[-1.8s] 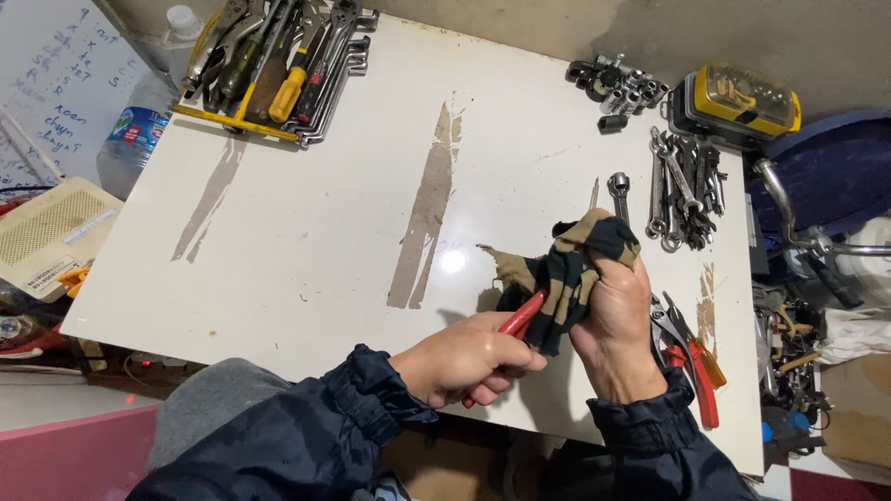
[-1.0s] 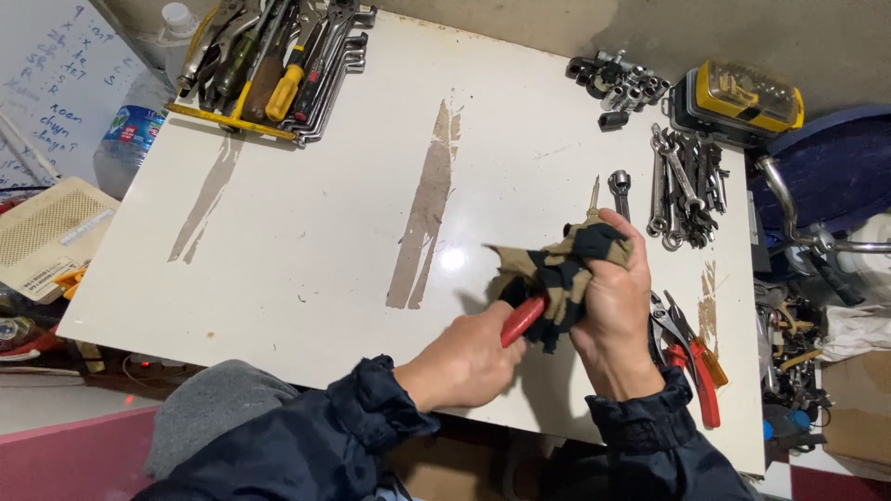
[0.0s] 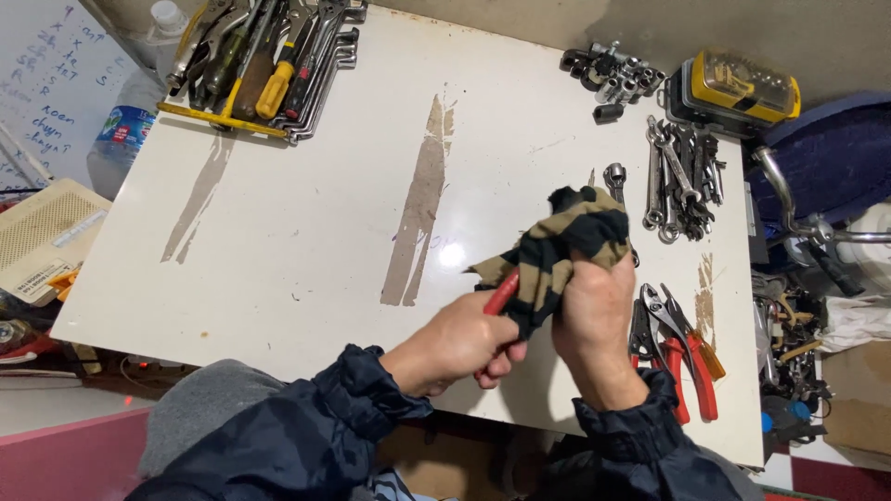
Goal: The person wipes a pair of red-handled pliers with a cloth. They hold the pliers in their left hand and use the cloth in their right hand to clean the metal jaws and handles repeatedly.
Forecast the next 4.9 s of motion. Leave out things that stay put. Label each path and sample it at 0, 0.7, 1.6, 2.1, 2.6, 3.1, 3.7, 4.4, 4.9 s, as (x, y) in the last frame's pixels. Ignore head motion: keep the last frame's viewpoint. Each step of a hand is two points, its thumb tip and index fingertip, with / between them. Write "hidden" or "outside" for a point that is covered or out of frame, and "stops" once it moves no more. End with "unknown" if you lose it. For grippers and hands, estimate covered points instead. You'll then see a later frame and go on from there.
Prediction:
red-handled pliers: (507, 285) (499, 273) (505, 258) (517, 267) (520, 267) (492, 283) (528, 292) (527, 298) (525, 279)
black and tan striped cloth: (557, 252) (543, 260) (555, 258) (560, 252) (563, 251) (537, 246) (557, 241) (552, 251) (629, 221)
left hand: (515, 329)/(523, 345) (519, 307)/(522, 300) (521, 295)/(523, 284) (514, 330)/(522, 269) (496, 344)/(524, 263) (494, 336)/(517, 270) (511, 351)/(543, 299) (530, 354)/(553, 297) (517, 337)/(526, 287)
right hand: (565, 233)/(551, 227) (539, 250)/(544, 222) (571, 248)/(561, 206) (579, 251)/(555, 212) (581, 238)/(563, 209) (539, 266)/(543, 206) (552, 232)/(566, 197) (545, 247)/(559, 204) (576, 230)/(591, 193)

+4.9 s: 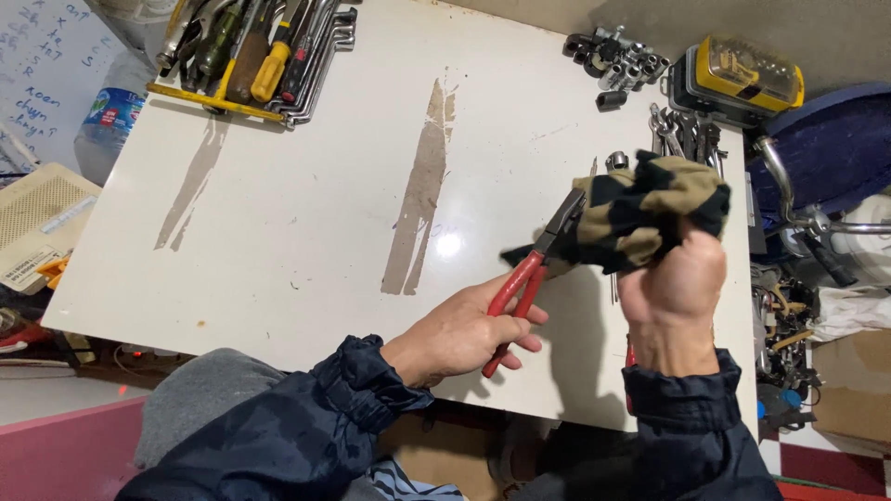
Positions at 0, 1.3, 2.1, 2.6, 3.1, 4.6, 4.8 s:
red-handled pliers: (530, 270) (549, 278) (516, 288) (526, 272) (534, 276) (537, 286) (536, 286)
black and tan striped cloth: (638, 212) (591, 234) (542, 245) (579, 238) (580, 235) (573, 249) (571, 252)
left hand: (522, 328)/(530, 278) (566, 349)/(546, 268) (523, 323)/(520, 329) (528, 324)/(538, 328) (531, 323)/(541, 316) (537, 322)/(553, 335) (534, 326)/(540, 339)
right hand: (584, 220)/(600, 182) (598, 203)/(616, 181) (534, 243)/(546, 197) (592, 204)/(581, 186) (608, 201)/(624, 171) (590, 210)/(584, 192) (568, 214)/(567, 203)

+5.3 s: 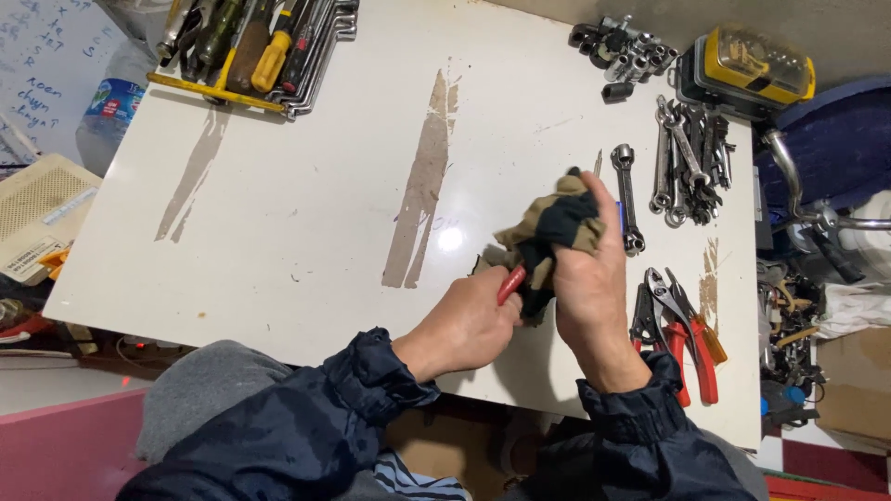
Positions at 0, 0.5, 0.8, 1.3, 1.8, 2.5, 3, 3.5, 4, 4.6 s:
red-handled pliers: (512, 280) (504, 246) (495, 275) (515, 285) (526, 286) (539, 282) (525, 285) (515, 287) (533, 287) (526, 287)
black and tan striped cloth: (548, 237) (557, 232) (525, 232) (526, 242) (538, 250) (559, 248) (546, 257) (535, 261) (552, 255) (545, 251)
left hand: (517, 296)/(512, 306) (506, 277)/(502, 293) (501, 281)/(500, 282) (507, 302)/(504, 301) (529, 318)/(531, 340) (542, 319)/(551, 328) (514, 310)/(512, 321) (494, 320)/(489, 307) (522, 315)/(517, 319) (514, 311)/(510, 309)
right hand: (526, 213)/(568, 170) (584, 197)/(574, 183) (526, 254)/(536, 188) (525, 240)/(538, 191) (549, 229)/(567, 202) (576, 214)/(578, 183) (559, 217)/(565, 218) (542, 240)/(551, 233) (569, 218)/(589, 208) (568, 221)/(581, 207)

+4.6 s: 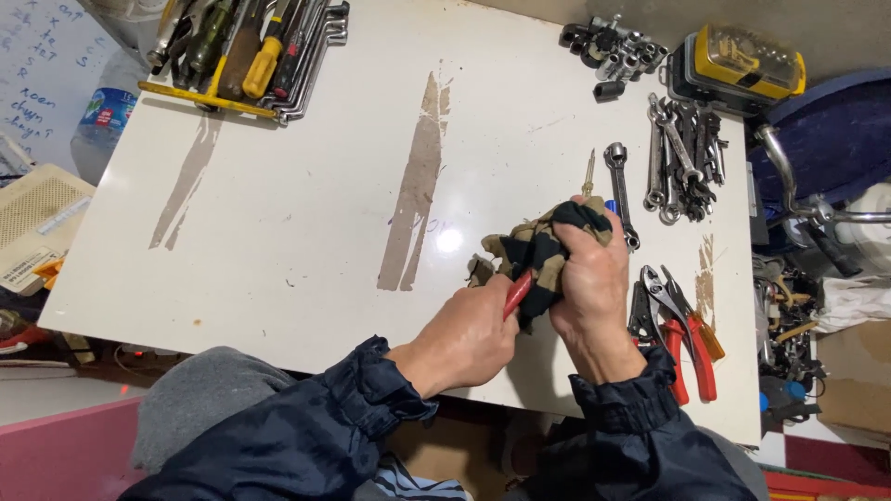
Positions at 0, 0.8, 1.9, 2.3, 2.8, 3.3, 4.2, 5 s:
black and tan striped cloth: (539, 252) (560, 250) (538, 253) (559, 257) (544, 260) (544, 254) (545, 254) (569, 247)
left hand: (509, 312)/(505, 310) (515, 317)/(510, 322) (506, 311)/(504, 318) (523, 314)/(520, 326) (505, 309)/(501, 316) (508, 309)/(502, 316) (500, 317)/(494, 303) (534, 321)/(536, 335)
right hand: (560, 222)/(573, 207) (581, 211)/(591, 196) (538, 232)/(548, 225) (579, 219)/(572, 221) (553, 230)/(562, 218) (547, 234)/(573, 201) (558, 233)/(571, 214) (589, 212)/(588, 210)

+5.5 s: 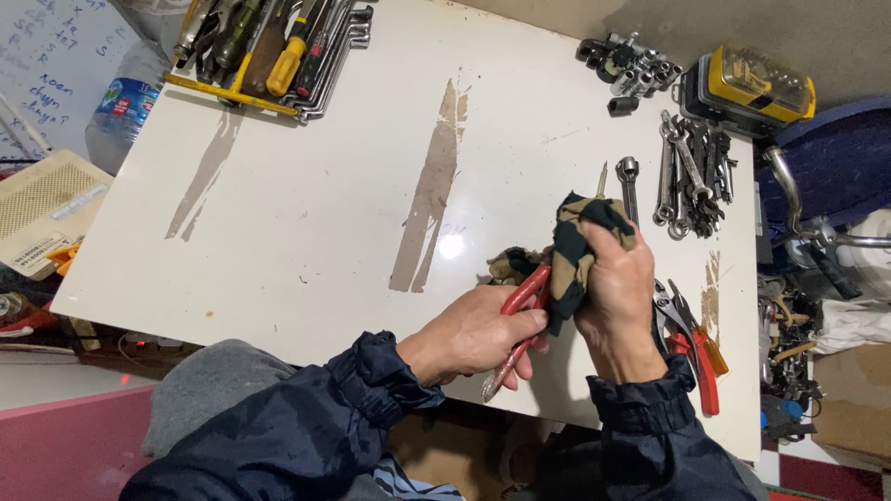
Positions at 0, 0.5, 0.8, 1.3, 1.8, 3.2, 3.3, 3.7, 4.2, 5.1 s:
red-handled pliers: (535, 285) (503, 286) (531, 282) (532, 282) (533, 285) (528, 280) (532, 266) (519, 265) (521, 259) (540, 288)
black and tan striped cloth: (571, 252) (524, 241) (556, 228) (554, 230) (553, 231) (567, 240) (572, 241) (547, 235) (546, 240) (583, 277)
left hand: (545, 316)/(542, 331) (526, 306)/(529, 314) (539, 316)/(545, 323) (537, 313)/(541, 327) (537, 315)/(542, 331) (513, 333)/(504, 274) (510, 317)/(510, 263) (508, 313)/(506, 262) (489, 304)/(492, 247) (520, 348)/(535, 301)
right hand: (581, 222)/(594, 219) (524, 245)/(547, 199) (572, 210)/(591, 182) (575, 213)/(585, 187) (570, 213)/(580, 190) (555, 222)/(577, 214) (575, 213)/(587, 205) (552, 222)/(560, 196) (558, 214)/(567, 198) (563, 244)/(580, 221)

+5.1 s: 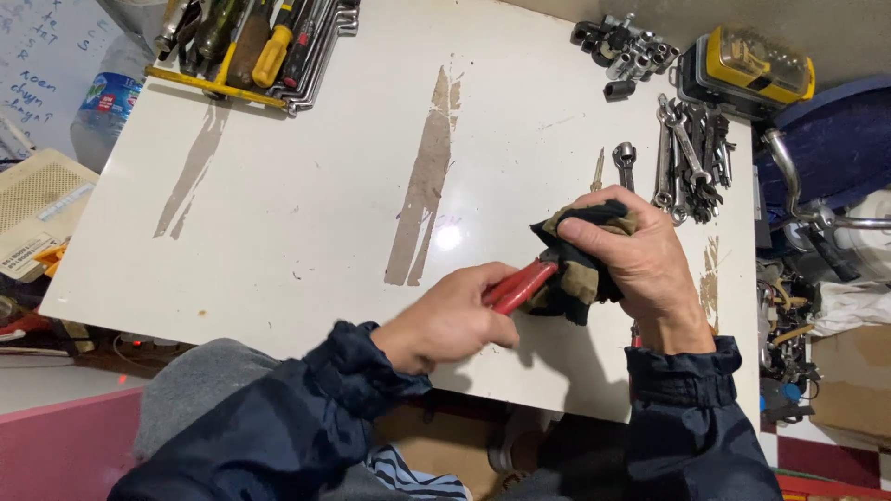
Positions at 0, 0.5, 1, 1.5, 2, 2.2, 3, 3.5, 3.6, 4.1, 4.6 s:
red-handled pliers: (532, 277) (531, 270) (542, 281) (537, 283) (541, 232) (553, 237) (533, 259) (506, 268) (504, 264) (492, 267) (491, 269)
black and tan striped cloth: (575, 264) (568, 263) (580, 255) (572, 264) (619, 228) (589, 252) (596, 264) (543, 254) (537, 250) (517, 257) (517, 246)
left hand: (512, 337)/(528, 290) (480, 300)/(507, 248) (526, 342)/(548, 315) (515, 342)/(527, 297) (548, 304)/(523, 256) (566, 288)/(532, 255) (530, 240)/(533, 248) (503, 247)/(511, 254) (496, 244)/(501, 252) (487, 248)/(493, 238) (487, 250)/(496, 241)
right hand: (555, 232)/(571, 208) (528, 198)/(552, 228) (568, 194)/(586, 224) (540, 200)/(563, 230) (741, 166)/(646, 184) (638, 192)/(575, 213) (569, 247)/(612, 202) (542, 219)/(550, 202) (547, 209)/(544, 199) (518, 220)/(515, 204) (507, 233)/(501, 218)

